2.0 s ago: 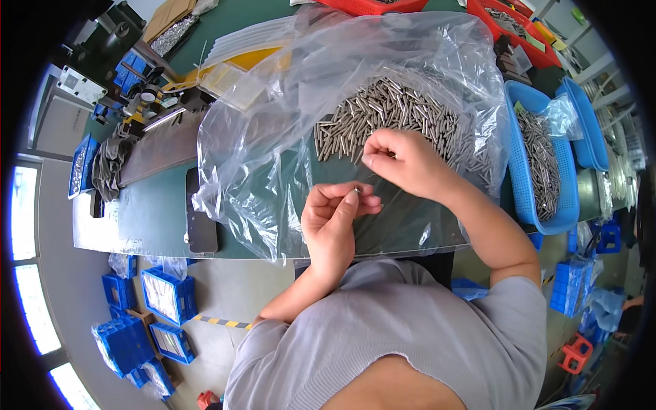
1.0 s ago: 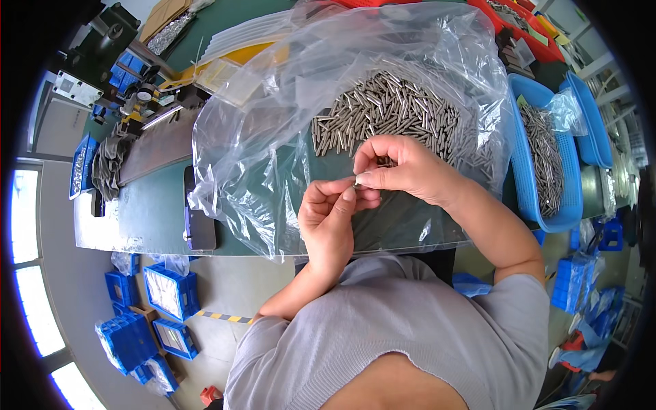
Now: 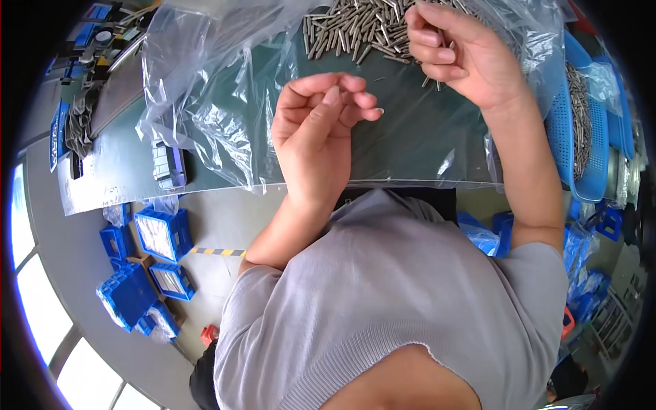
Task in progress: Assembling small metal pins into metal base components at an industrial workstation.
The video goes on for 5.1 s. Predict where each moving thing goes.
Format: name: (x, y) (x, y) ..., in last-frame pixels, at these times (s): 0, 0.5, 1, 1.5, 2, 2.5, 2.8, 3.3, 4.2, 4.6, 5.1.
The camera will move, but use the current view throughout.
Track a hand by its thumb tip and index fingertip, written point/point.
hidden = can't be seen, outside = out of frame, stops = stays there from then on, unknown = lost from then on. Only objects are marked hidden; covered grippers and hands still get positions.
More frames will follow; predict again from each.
small metal ring base: (339, 89) hidden hidden hidden (367, 111) (345, 74) (353, 82) (365, 90) (369, 88) (354, 93) (363, 88)
left hand: (330, 91)/(335, 79) (350, 241)/(359, 234) (353, 219)/(361, 212) (342, 218)/(339, 215) (359, 118)/(359, 105) (334, 73)/(342, 67) (339, 78)/(350, 74) (353, 86)/(366, 80) (359, 83)/(369, 80) (343, 92)/(348, 91) (352, 89)/(358, 82)
right hand: (430, 6)/(420, 21) (415, 31)/(415, 39) (402, 31)/(406, 43) (401, 45)/(399, 49) (409, 70)/(407, 61) (398, 74)/(402, 65) (400, 83)/(401, 79) (396, 84)/(397, 82) (386, 79)/(386, 86) (549, 82)/(561, 82) (592, 88)/(595, 77)

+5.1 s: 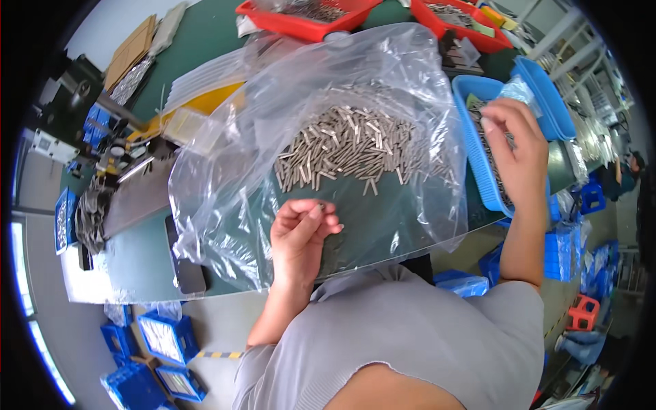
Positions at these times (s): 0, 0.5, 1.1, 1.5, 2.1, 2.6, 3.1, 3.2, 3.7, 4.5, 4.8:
right hand: (489, 126)/(488, 116) (353, 181)/(354, 173) (339, 188)/(334, 187) (332, 203)/(328, 200) (330, 204)/(330, 202) (332, 193)/(332, 195) (331, 201)/(333, 198) (339, 174)/(337, 177) (343, 182)/(339, 179) (329, 202)/(328, 201) (332, 190)/(333, 190)

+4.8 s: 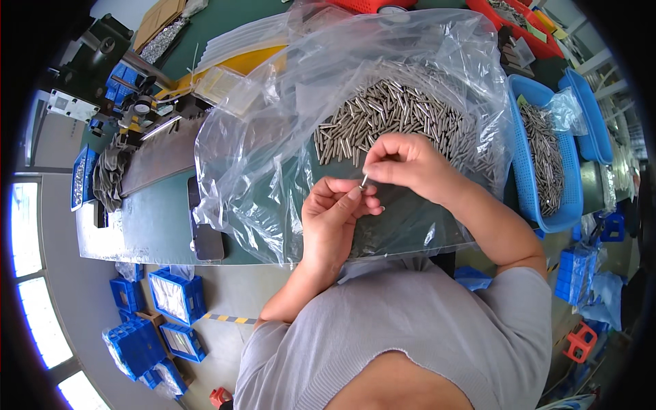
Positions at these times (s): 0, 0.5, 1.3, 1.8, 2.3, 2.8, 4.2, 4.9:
small metal pin: hidden hidden hidden hidden hidden hidden (371, 169) (364, 181)
right hand: (372, 169)/(373, 170) (391, 158)/(391, 149) (373, 169)/(369, 168) (376, 167)/(371, 165) (373, 168)/(367, 168) (367, 181)/(367, 180) (377, 160)/(382, 158) (373, 170)/(376, 169)

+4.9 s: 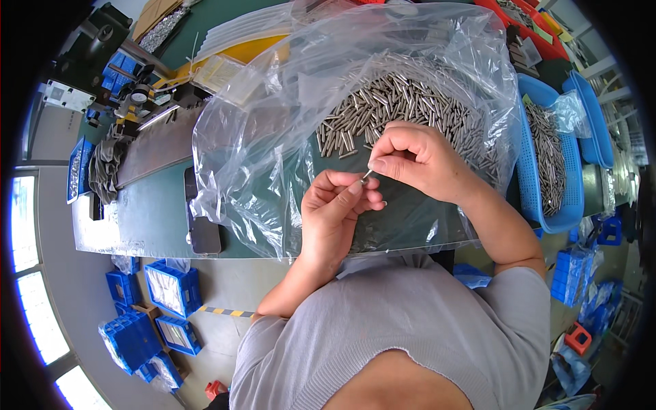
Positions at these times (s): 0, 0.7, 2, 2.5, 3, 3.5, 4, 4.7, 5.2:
small metal pin: hidden hidden hidden hidden hidden (354, 142) (362, 168) (358, 176) hidden
right hand: (378, 163)/(381, 163) (379, 152)/(379, 155) (390, 174)/(394, 167) (370, 181)/(374, 176) (370, 141)/(372, 144) (363, 147)/(362, 145) (366, 154)/(359, 157) (367, 176)/(366, 176) (386, 148)/(382, 147)

